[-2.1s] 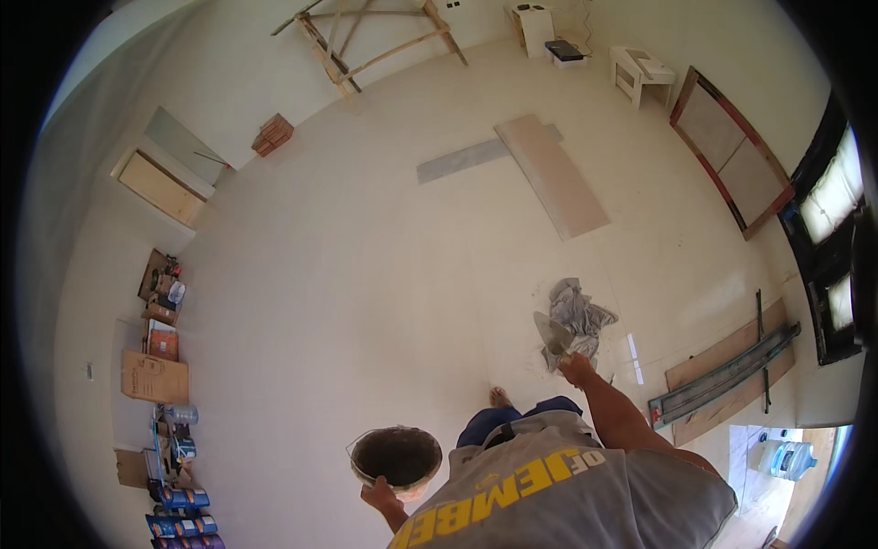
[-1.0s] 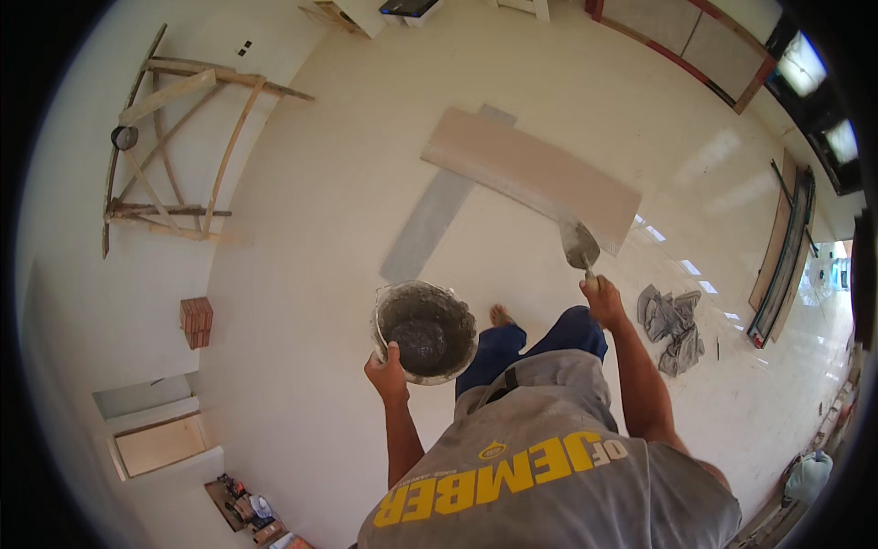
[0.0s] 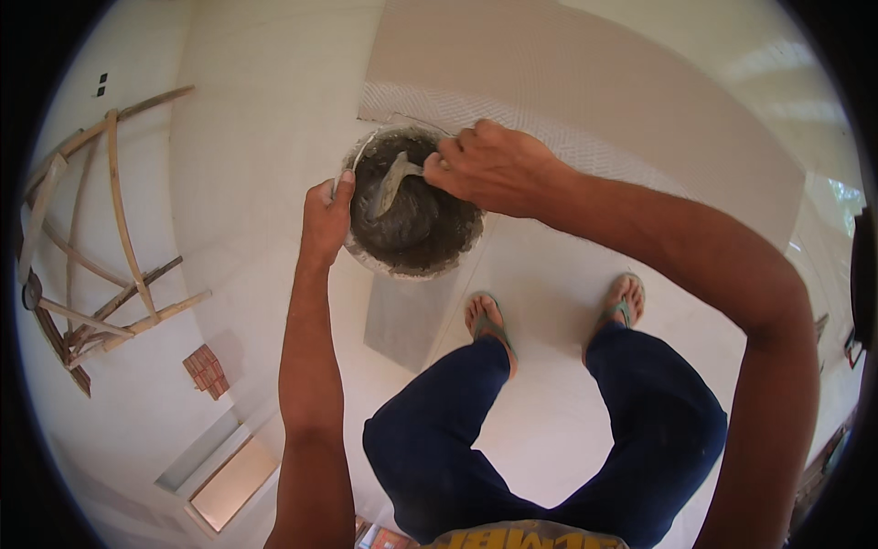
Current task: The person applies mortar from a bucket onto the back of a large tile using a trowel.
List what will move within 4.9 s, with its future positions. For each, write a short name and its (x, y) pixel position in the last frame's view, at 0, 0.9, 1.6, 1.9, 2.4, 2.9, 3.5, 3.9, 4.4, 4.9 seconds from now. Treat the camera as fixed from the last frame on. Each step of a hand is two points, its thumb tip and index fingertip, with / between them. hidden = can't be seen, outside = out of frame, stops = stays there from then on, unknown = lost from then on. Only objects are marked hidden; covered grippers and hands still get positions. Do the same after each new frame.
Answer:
mortar-caked orange bucket: (412, 200) (390, 221) (388, 224) (380, 218) (380, 211) (383, 202) (379, 174) (388, 196) (393, 189) (391, 196)
wooden-handled trowel: (398, 176) (421, 174) (424, 247) (413, 245) (484, 49) (445, 75) (338, 209) (410, 215) (427, 197) (424, 183)
left hand: (350, 174)/(350, 207) (373, 209)/(374, 226) (355, 227)/(364, 245) (330, 240)/(345, 250) (325, 241)/(342, 235) (324, 209)/(336, 225) (313, 197)/(336, 195) (312, 187)/(336, 179) (331, 188)/(342, 187) (345, 192)/(350, 193)
right hand: (461, 175)/(443, 159) (472, 192)/(470, 180) (441, 260)/(458, 257) (440, 251)/(462, 252) (532, 85)/(535, 68) (511, 118)/(511, 99) (401, 250)/(403, 242) (455, 229)/(439, 207) (485, 198)/(467, 187) (462, 206)/(469, 190)

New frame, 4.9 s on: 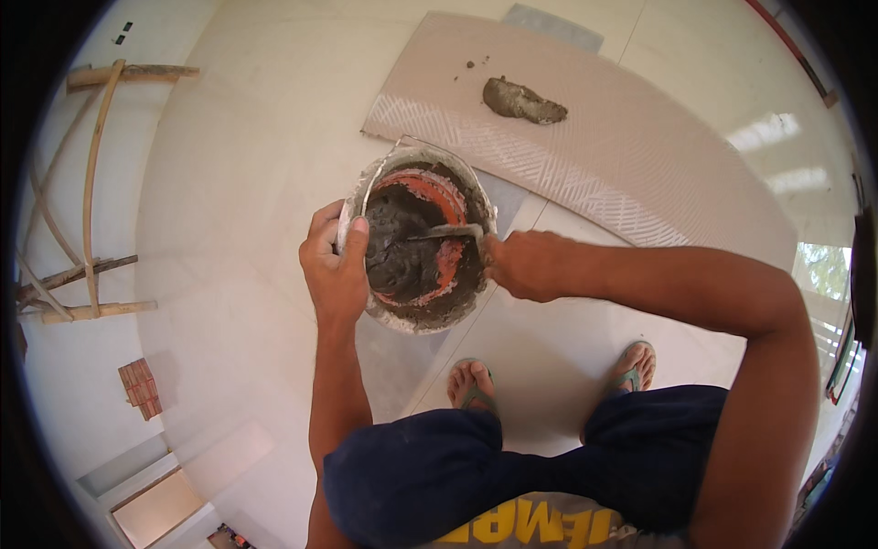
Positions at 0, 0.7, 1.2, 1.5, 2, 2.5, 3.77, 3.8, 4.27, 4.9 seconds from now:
mortar-caked orange bucket: (417, 237) (417, 237) (419, 237) (428, 238) (418, 244) (424, 239) (418, 250) (418, 250) (457, 233) (398, 237)
wooden-handled trowel: (453, 232) (404, 216) (447, 250) (418, 208) (416, 225) (428, 205) (441, 263) (442, 265) (492, 278) (740, 253)
left hand: (360, 218)/(364, 223) (360, 209)/(363, 194) (355, 211)/(361, 201) (364, 203)/(372, 196) (356, 209)/(359, 198) (363, 212)/(365, 200) (372, 230)/(376, 245) (371, 232)/(374, 249) (374, 238)/(379, 271) (306, 230)/(321, 225)
right hand: (496, 266)/(504, 249) (484, 257)/(462, 231) (505, 269)/(499, 262) (504, 238)/(485, 209) (490, 271)/(485, 254) (502, 262)/(496, 249) (509, 269)/(497, 264) (511, 271)/(499, 267) (574, 325)/(574, 307) (718, 305)/(729, 298)

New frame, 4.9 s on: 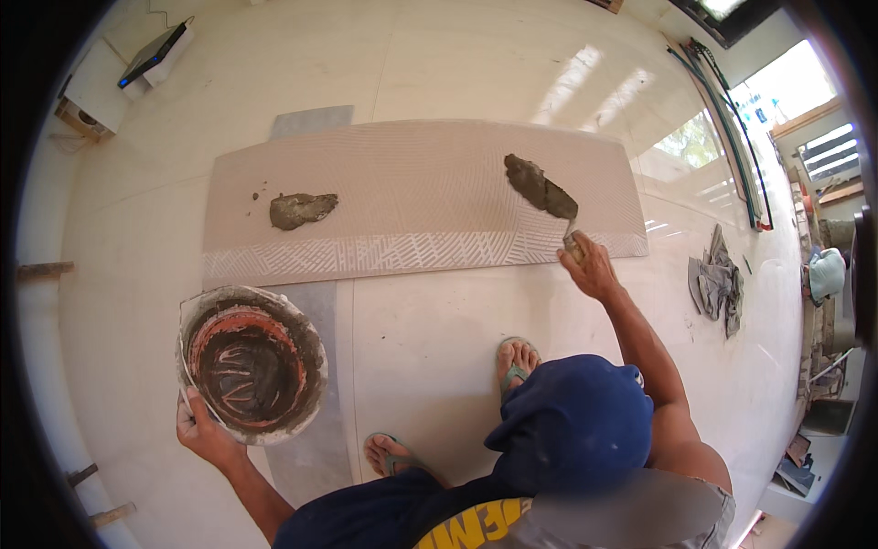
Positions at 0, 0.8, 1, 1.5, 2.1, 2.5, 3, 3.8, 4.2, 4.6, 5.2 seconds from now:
mortar-caked orange bucket: (252, 365) (271, 351) (267, 354) (264, 365) (265, 346) (263, 337) (260, 338) (275, 338) (274, 328) (265, 324) (264, 330)
wooden-handled trowel: (551, 199) (446, 210) (305, 320) (277, 367) (289, 384) (273, 384) (301, 365) (309, 357) (267, 293) (241, 339) (255, 308)
left hand: (190, 389)/(199, 381) (221, 362)/(222, 363) (221, 350)/(224, 351) (219, 342)/(224, 336) (206, 336)/(210, 326) (207, 321)/(211, 314) (205, 311)/(211, 304) (217, 309)/(225, 304) (212, 314)/(219, 307) (209, 315)/(217, 305) (216, 310)/(222, 304)
right hand: (558, 255)/(567, 242) (489, 262)/(491, 259) (374, 334)/(363, 320) (329, 363)/(306, 350) (357, 368)/(325, 354) (350, 368)/(308, 355) (338, 311)/(322, 309) (323, 295)/(317, 304) (319, 282)/(318, 275) (301, 355)/(296, 346) (325, 328)/(315, 316)

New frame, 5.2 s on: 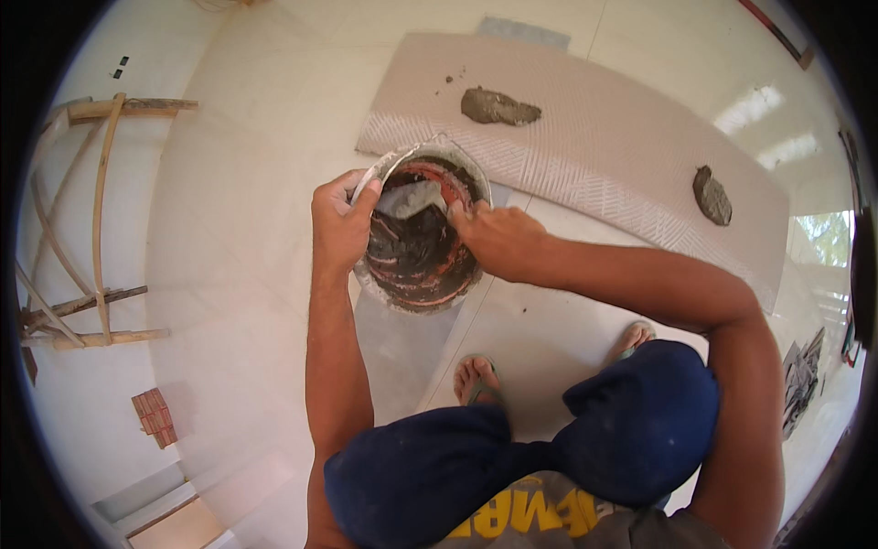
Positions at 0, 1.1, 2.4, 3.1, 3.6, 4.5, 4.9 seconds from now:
mortar-caked orange bucket: (423, 226) (408, 225) (469, 116) (567, 41) (567, 11) (737, 17) (757, 30)
wooden-handled trowel: (417, 199) (433, 222) (518, 128) (558, 69) (547, 43) (669, 81) (632, 105)
left hand: (374, 184)/(381, 180) (350, 179)/(357, 176) (406, 54)/(415, 53) outside outside unknown
right hand: (490, 251)/(482, 235) (493, 253)/(489, 241) (567, 177)/(567, 157) (622, 153)/(616, 133) (609, 128)/(605, 121) (706, 199)/(702, 194) (679, 223)/(672, 212)

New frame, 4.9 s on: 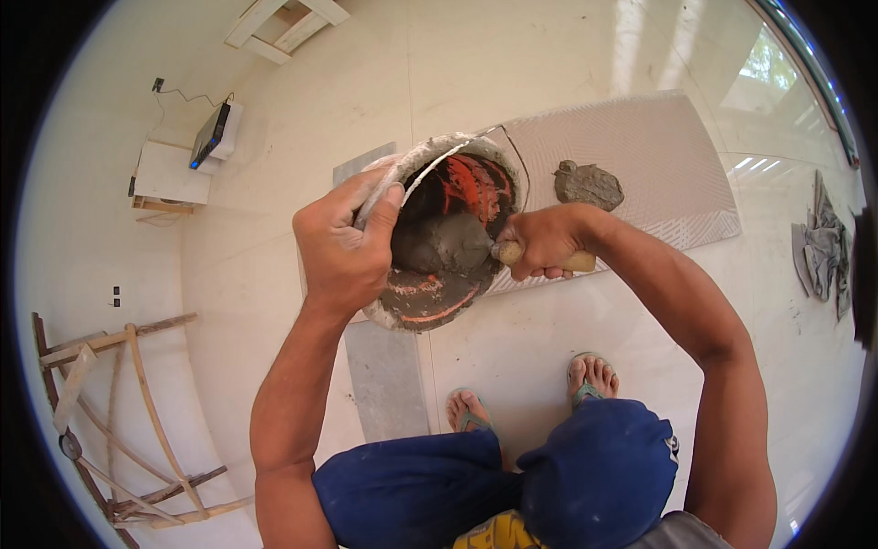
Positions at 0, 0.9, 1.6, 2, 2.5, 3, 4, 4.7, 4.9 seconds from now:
mortar-caked orange bucket: (439, 231) (343, 192) (328, 196) (348, 190) (343, 183) (347, 181) (340, 180) (345, 173) (338, 177)
wooden-handled trowel: (466, 244) (457, 210) (481, 183) (376, 165) (374, 188) (354, 151) (347, 160) (352, 156) (368, 182)
left hand: (395, 187)/(395, 171) (287, 189)/(290, 181) (272, 198)/(275, 189) (284, 187)/(283, 175) (280, 180)/(280, 169) (286, 177)/(286, 167) (272, 177)/(273, 166) (269, 174)/(270, 160) (268, 173)/(269, 159)
right hand: (521, 280)/(523, 272) (496, 279)/(509, 271) (519, 244)/(528, 236) (425, 222)/(428, 205) (425, 220)/(420, 203) (412, 207)/(410, 189) (423, 206)/(417, 192) (427, 197)/(422, 184) (435, 205)/(428, 194)

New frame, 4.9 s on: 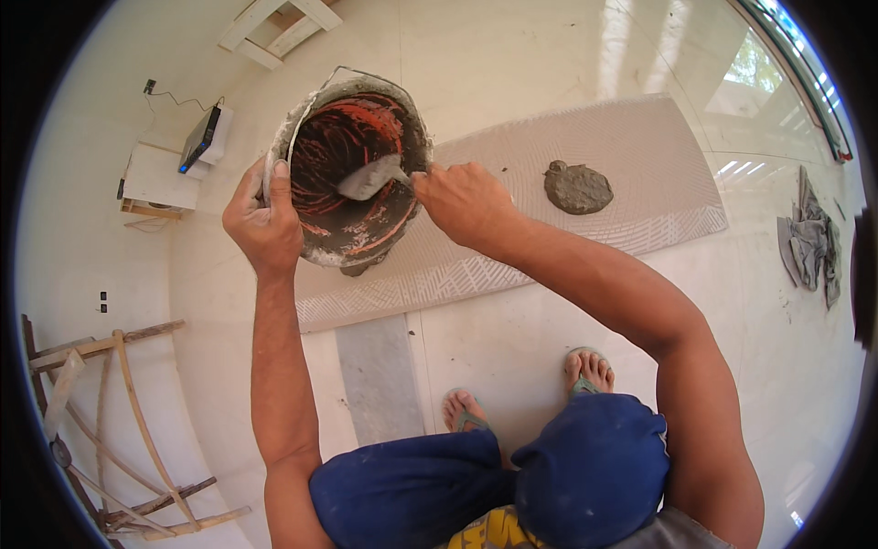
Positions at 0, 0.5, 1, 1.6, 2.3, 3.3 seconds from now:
mortar-caked orange bucket: (348, 169) (356, 169) (378, 184) (384, 159) (334, 185) (357, 166)
wooden-handled trowel: (375, 177) (387, 149) (414, 190) (406, 229) (512, 142) (427, 217)
left hand: (280, 162)/(280, 149) (296, 155)/(293, 144) (316, 150)/(316, 136) (313, 137)/(313, 125) (272, 167)/(274, 165) (331, 138)/(325, 126)
right hand: (439, 199)/(433, 189) (433, 197)/(428, 188) (460, 224)/(476, 219) (438, 263)/(455, 273) (534, 221)/(546, 210) (455, 262)/(472, 265)

